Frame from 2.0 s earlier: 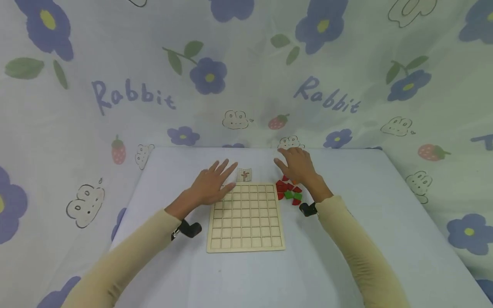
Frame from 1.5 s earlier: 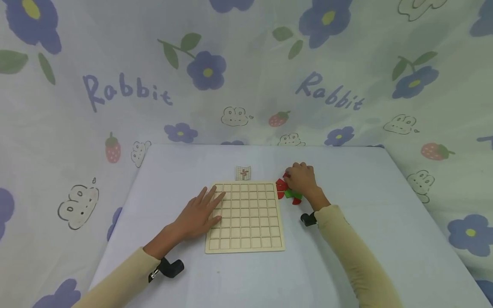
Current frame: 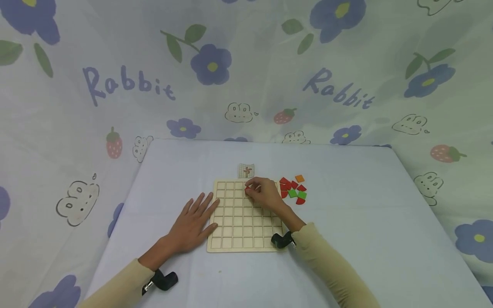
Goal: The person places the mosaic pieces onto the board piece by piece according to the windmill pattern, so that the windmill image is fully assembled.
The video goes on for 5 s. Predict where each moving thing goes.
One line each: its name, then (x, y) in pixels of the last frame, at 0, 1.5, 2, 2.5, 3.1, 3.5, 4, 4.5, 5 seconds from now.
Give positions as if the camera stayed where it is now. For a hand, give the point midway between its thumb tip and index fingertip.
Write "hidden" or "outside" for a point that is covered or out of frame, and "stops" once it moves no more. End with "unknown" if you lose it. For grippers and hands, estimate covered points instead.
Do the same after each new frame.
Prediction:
red quarter-circle tile: (283, 181) (283, 181) (283, 181) (283, 181) (283, 182) (270, 184) (255, 195) (252, 195) (251, 196)
right hand: (241, 189) (255, 194) (277, 190) (280, 180) (279, 183) (265, 186) (250, 197) (245, 197) (245, 200)

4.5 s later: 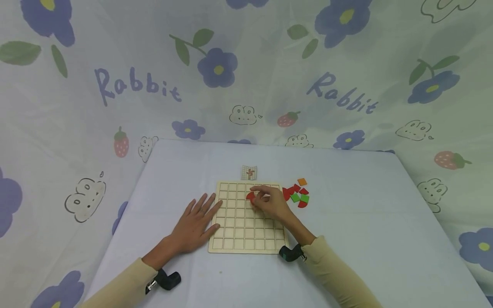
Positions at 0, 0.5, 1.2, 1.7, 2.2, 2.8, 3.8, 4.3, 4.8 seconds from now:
right hand: (247, 198) (247, 201) (245, 203) (246, 203) (244, 204) (250, 204) (288, 192) (290, 194) (291, 200)

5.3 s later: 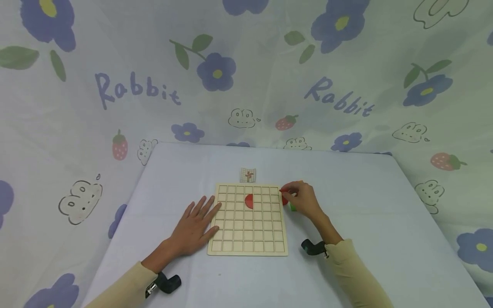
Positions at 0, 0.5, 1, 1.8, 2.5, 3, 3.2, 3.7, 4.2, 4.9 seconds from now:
red quarter-circle tile: (284, 191) (265, 196) (259, 203) (258, 203) (257, 205) (258, 205) (259, 203) (261, 200) (260, 201) (257, 205)
right hand: (278, 193) (260, 199) (254, 205) stops

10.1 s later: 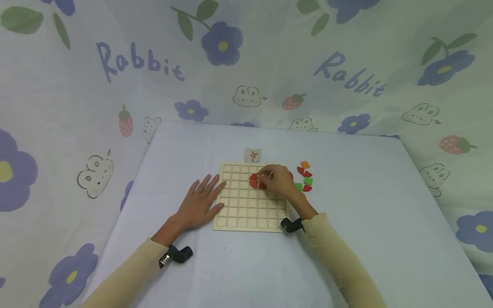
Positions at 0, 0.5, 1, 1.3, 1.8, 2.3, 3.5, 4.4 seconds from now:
red quarter-circle tile: (290, 175) hidden hidden hidden hidden hidden (289, 176) (274, 183)
right hand: (253, 179) (259, 187) (258, 186) (258, 187) (260, 185) (271, 178) (286, 176) (269, 185)

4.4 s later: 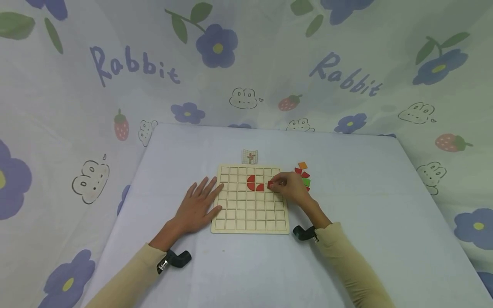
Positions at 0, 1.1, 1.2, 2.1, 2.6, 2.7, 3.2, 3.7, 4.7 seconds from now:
red quarter-circle tile: hidden (287, 184) (287, 184) (288, 185) (278, 185) (274, 186) (261, 194) stops
right hand: (266, 186) (280, 186) (281, 186) (284, 189) (271, 188) (268, 189) (255, 195) (255, 198) (292, 187)

